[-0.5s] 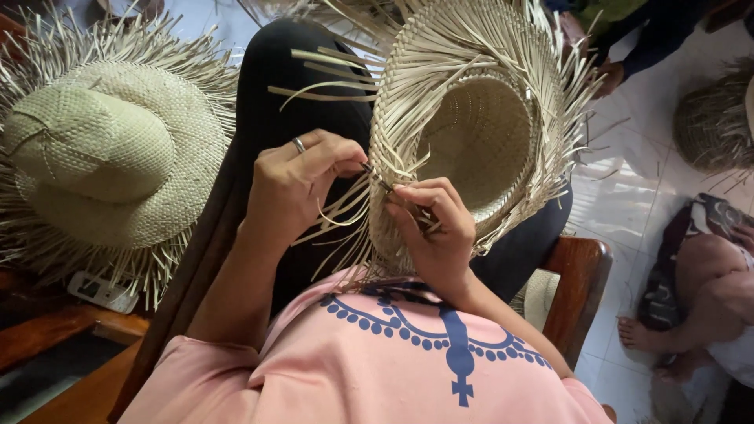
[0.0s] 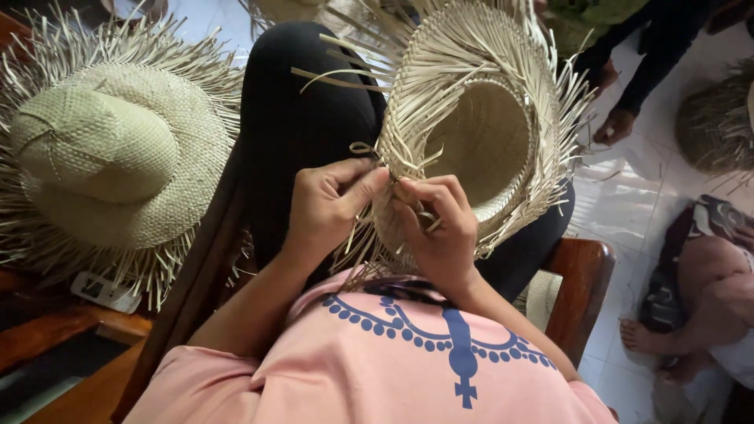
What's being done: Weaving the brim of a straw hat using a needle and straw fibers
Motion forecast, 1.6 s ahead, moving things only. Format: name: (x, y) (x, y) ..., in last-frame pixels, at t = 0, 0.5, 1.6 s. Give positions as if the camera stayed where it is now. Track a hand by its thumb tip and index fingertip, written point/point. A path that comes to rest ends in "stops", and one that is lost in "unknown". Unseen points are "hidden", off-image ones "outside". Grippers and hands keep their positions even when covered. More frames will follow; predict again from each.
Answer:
unfinished straw hat: (471, 135) (461, 138) (472, 152)
weaving needle: (390, 178) (392, 186) (411, 216)
left hand: (392, 169)/(388, 180) (376, 165)/(380, 161) (388, 154)/(395, 147)
right hand: (400, 201)/(408, 182) (417, 223)/(408, 199) (439, 253)/(426, 227)

